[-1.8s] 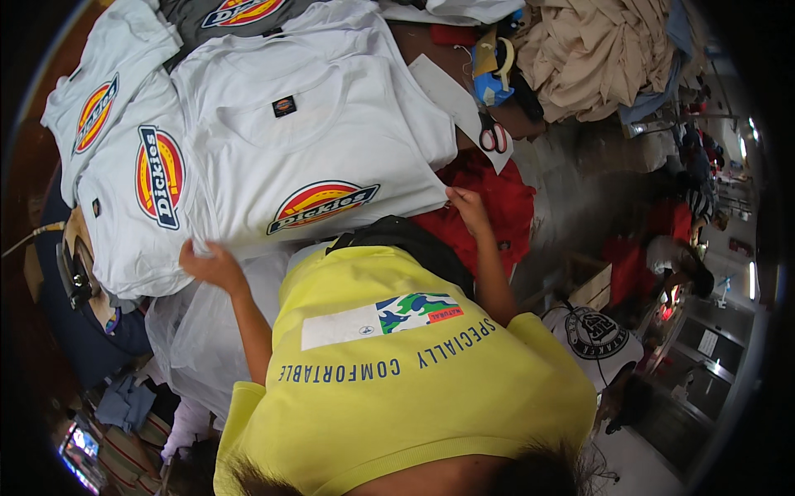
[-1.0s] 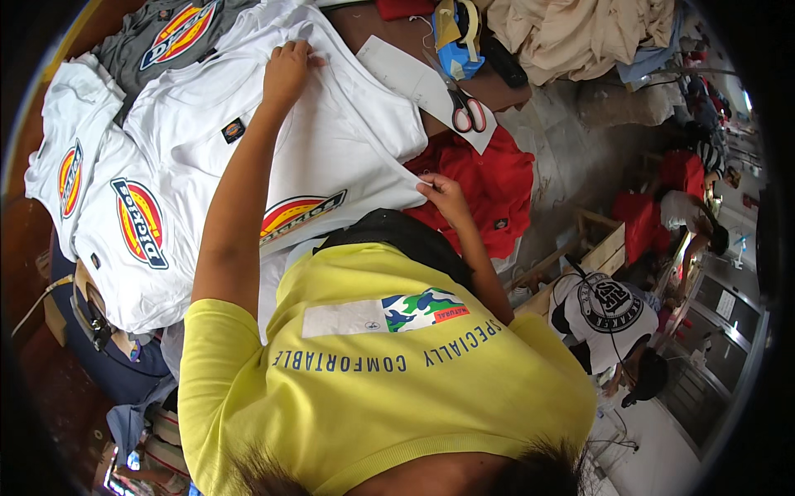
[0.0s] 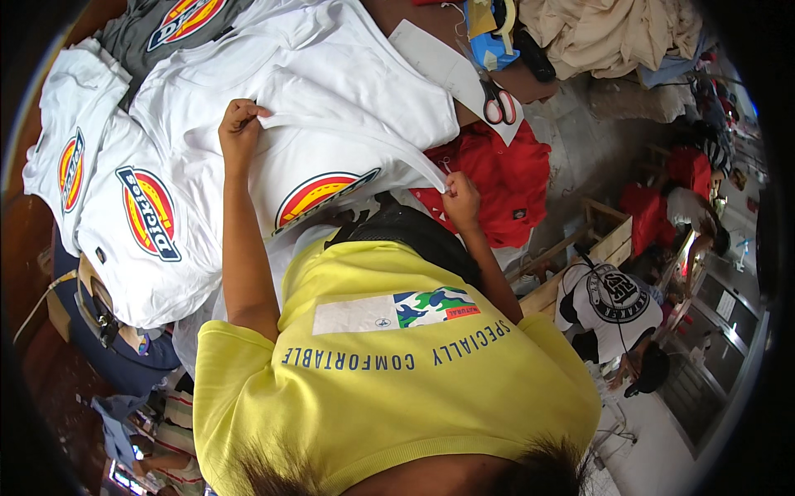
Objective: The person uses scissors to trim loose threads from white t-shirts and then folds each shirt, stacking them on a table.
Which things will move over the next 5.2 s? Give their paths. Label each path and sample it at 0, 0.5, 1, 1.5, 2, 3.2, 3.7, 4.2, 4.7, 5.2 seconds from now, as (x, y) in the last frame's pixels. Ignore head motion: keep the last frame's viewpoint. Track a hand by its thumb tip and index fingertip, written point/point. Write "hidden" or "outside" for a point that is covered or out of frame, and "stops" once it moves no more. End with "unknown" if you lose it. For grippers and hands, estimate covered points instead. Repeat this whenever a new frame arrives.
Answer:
white sleeveless Dickies shirt: (317, 164) (316, 165) (321, 159) (314, 159) (298, 161) (299, 161) (286, 167) (280, 171) (278, 177) (275, 193)
left hand: (255, 122)/(264, 113) (256, 118)/(261, 112) (272, 87)/(277, 78) (305, 95)/(299, 71) (178, 141)/(173, 141) (185, 121)/(178, 132) (217, 261)/(208, 261) (265, 256)/(255, 256) (313, 278)/(305, 263) (313, 278)/(305, 276)
right hand: (449, 189)/(451, 183) (441, 193)/(445, 186) (442, 189)/(448, 184) (452, 154)/(455, 144) (319, 57)/(312, 33) (310, 39)/(318, 26) (270, 52)/(262, 49) (179, 145)/(168, 150) (270, 82)/(258, 83) (271, 76)/(258, 73)

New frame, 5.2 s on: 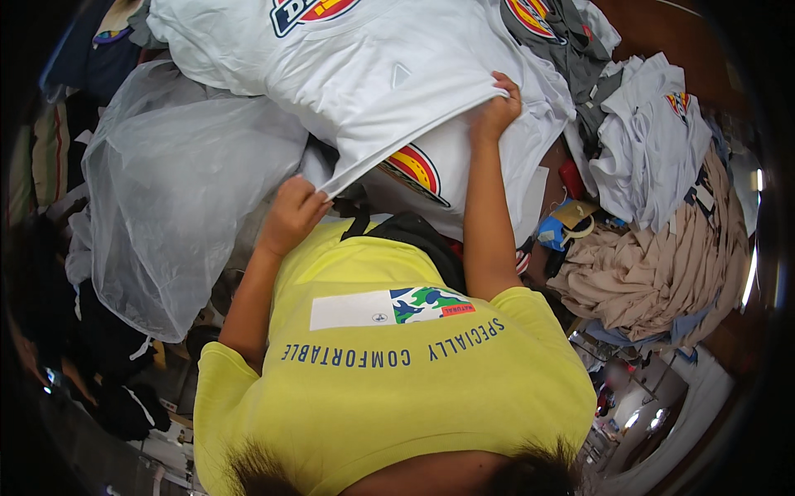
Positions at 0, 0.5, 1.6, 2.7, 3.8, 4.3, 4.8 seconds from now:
white sleeveless Dickies shirt: (397, 126) (402, 116) (407, 117) (420, 126) (401, 140) stops
left hand: (319, 201)/(322, 192) (289, 66)/(280, 53) (328, 159)/(342, 148) (362, 16)/(372, 2) (329, 82)/(336, 85) (332, 79)/(343, 76) (331, 78)/(345, 75)
right hand: (491, 90)/(496, 82) (494, 29)/(492, 22) (497, 53)/(506, 53) (526, 120)/(531, 101) (479, 193)/(484, 176) (479, 192)/(483, 176) (484, 195)/(497, 185)

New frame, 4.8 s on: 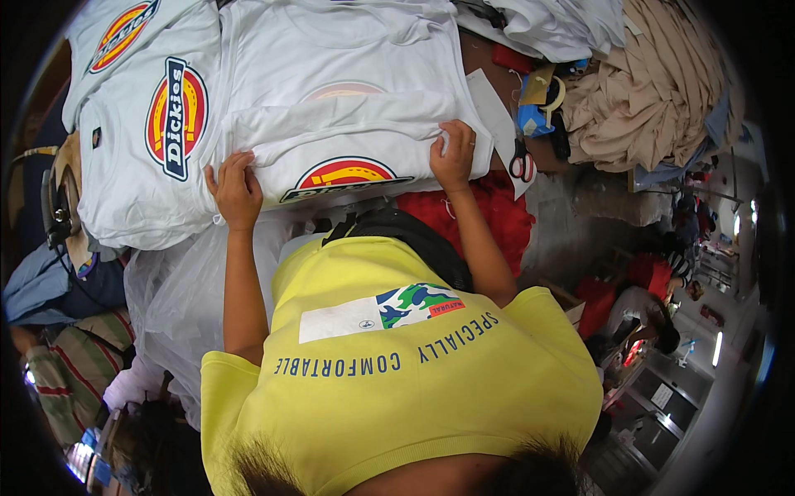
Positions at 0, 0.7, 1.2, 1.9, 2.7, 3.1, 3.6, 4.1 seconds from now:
white sleeveless Dickies shirt: (345, 151) (345, 148) (345, 147) (343, 141) (343, 125) (345, 127) (345, 128) (344, 117)
left hand: (245, 168)/(250, 158) (217, 194)/(203, 181) (242, 173)/(216, 156) (136, 108)/(141, 93) (289, 98)/(273, 70) (269, 34)/(263, 19) (264, 23)/(250, 23) (247, 4)/(238, 8)
right hand: (442, 139)/(443, 124) (460, 156)/(469, 140) (436, 162)/(456, 145) (552, 54)/(537, 49) (385, 92)/(392, 64) (399, 34)/(405, 12) (401, 16)/(408, 10) outside

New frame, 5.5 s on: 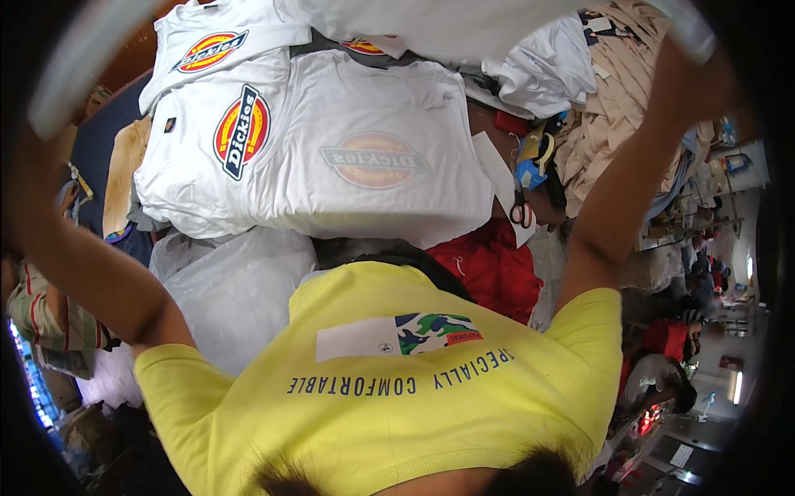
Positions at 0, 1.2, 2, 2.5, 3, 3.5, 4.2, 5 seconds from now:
white sleeveless Dickies shirt: (435, 22) (322, 150) (356, 142) (363, 145) (362, 146) (359, 152) (358, 150) (358, 239)
left hand: (111, 86)/(125, 34) (248, 132)/(249, 134) (244, 92)/(235, 82) (318, 199)/(313, 175) (276, 219)/(256, 210) (263, 222)/(260, 225) (262, 224)/(259, 222) (159, 400)/(157, 410)

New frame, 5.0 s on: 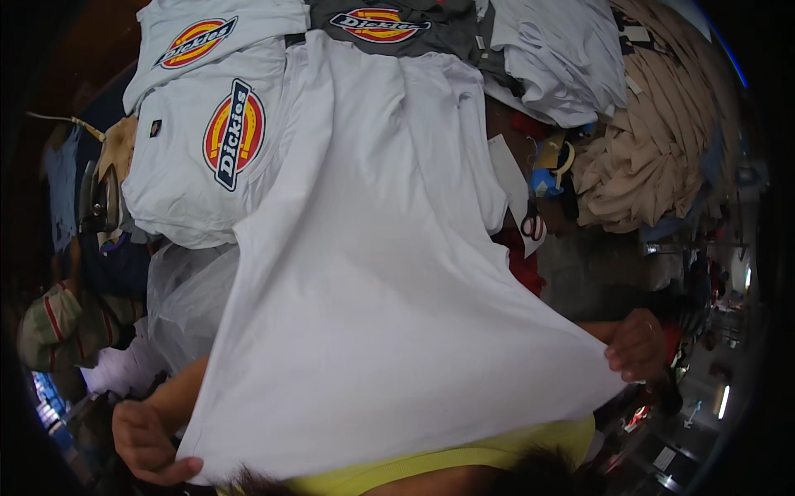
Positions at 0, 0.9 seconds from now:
white sleeveless Dickies shirt: (373, 304) (374, 153)
left hand: (191, 452)/(193, 467) (264, 200)/(277, 194)
right hand: (622, 371)/(624, 374) (477, 216)/(469, 208)

